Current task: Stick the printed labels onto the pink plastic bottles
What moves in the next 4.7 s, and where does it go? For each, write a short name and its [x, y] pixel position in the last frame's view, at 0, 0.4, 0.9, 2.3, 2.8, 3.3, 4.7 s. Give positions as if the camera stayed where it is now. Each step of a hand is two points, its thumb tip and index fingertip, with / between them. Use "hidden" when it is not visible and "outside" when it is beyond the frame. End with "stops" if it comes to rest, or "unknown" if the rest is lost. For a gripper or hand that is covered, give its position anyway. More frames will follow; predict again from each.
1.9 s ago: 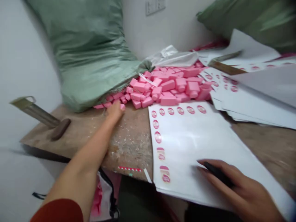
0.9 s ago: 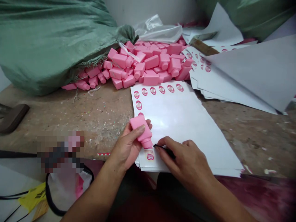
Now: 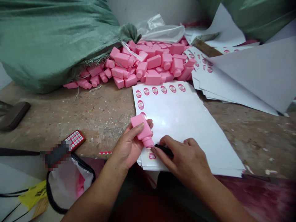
black craft knife: [165, 150] hidden hidden hidden hidden [184, 144] [167, 133]
pink plastic bottle: [142, 129] [145, 130] [162, 152] [84, 194] hidden hidden hidden
pink plastic bottle: hidden hidden hidden hidden hidden [118, 81] [142, 113]
printed pink label: [151, 154] [172, 158] [168, 154] hidden hidden hidden hidden
left hand: [144, 124]/[143, 117] [149, 127]/[145, 118] [149, 126]/[159, 128] [92, 207]/[98, 175] [94, 104]/[96, 97] [120, 81]/[122, 77] [141, 109]/[144, 106]
right hand: [157, 144]/[162, 149] [177, 145]/[187, 155] [176, 142]/[187, 152] unknown

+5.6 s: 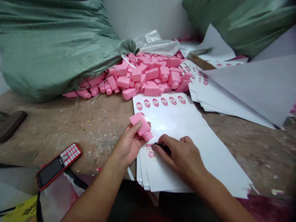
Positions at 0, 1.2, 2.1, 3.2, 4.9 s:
black craft knife: [163, 148] [205, 166] [203, 165] [210, 153] [269, 182]
pink plastic bottle: [141, 126] [165, 168] [167, 169] hidden hidden
printed pink label: [151, 151] [170, 169] [169, 167] hidden hidden
white label sheet with oval stickers: [184, 134] [184, 134] [184, 134] [184, 134] [178, 154]
left hand: [140, 122]/[143, 118] [151, 145]/[160, 143] [176, 167]/[162, 147] [97, 220]/[102, 195] unknown
right hand: [157, 144]/[161, 147] [181, 158]/[190, 168] [179, 156]/[187, 165] [209, 158]/[204, 161] [273, 175]/[244, 146]

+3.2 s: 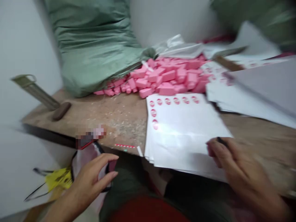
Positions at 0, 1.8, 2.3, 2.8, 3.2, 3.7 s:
black craft knife: [222, 142] [292, 178] outside outside outside hidden
white label sheet with oval stickers: [187, 133] [186, 143] [202, 129] [216, 116] [227, 105] [280, 83]
L-shaped metal ruler: [228, 64] [228, 64] [251, 76] [265, 91] [262, 77] [271, 72]
right hand: [218, 145]/[216, 152] [293, 168]/[267, 142] outside outside outside outside

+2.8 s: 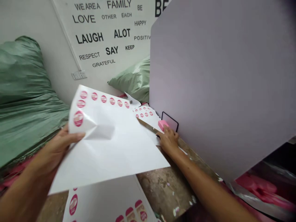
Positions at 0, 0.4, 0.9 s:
black craft knife: [159, 136] [167, 131] hidden
white label sheet with oval stickers: [124, 162] [128, 149] [140, 128]
L-shaped metal ruler: [147, 126] [142, 119] [142, 118]
right hand: [156, 138]/[157, 133] [162, 131]/[163, 128] [167, 130]/[161, 127]

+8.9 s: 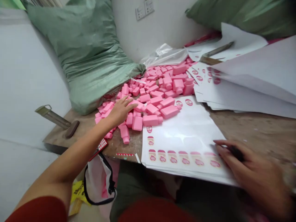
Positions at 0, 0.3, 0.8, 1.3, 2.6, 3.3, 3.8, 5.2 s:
black craft knife: [233, 150] [234, 150] [182, 160] [175, 156] hidden hidden hidden [173, 151]
pink plastic bottle: [124, 133] [125, 134] [126, 135] [150, 137] [152, 140] [157, 155] [158, 155] [154, 163]
printed pink label: [162, 156] [162, 156] [162, 156] [162, 156] [166, 155] [159, 156] [160, 156] [155, 160]
left hand: [126, 113]/[136, 107] [119, 137]/[127, 132] [128, 136]/[121, 125] [152, 134]/[148, 130] [155, 137]/[149, 131] [145, 138]/[157, 139] [153, 141]/[157, 140] [161, 170]/[155, 150]
right hand: [218, 149]/[214, 145] [218, 148]/[213, 143] [175, 155]/[169, 152] [171, 151]/[170, 153] [170, 146]/[181, 155] [164, 147]/[173, 156] [164, 147]/[173, 155] [160, 150]/[169, 147]

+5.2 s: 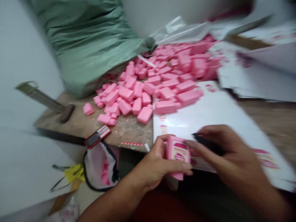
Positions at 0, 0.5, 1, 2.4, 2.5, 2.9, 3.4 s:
black craft knife: [208, 144] hidden hidden [185, 146] [185, 146] [187, 146] hidden
pink plastic bottle: [178, 157] [96, 169] hidden hidden hidden hidden hidden
pink plastic bottle: [105, 120] [105, 120] [105, 116] [154, 130] [155, 130] [155, 129] [153, 127]
printed pink label: hidden [167, 146] [167, 146] [167, 146] [167, 146] [167, 146] [177, 146]
left hand: [196, 169]/[175, 141] [102, 164]/[104, 155] [105, 120]/[107, 114] [157, 121]/[158, 119] [156, 120]/[157, 118] [154, 120]/[157, 119] [151, 118]/[158, 119]

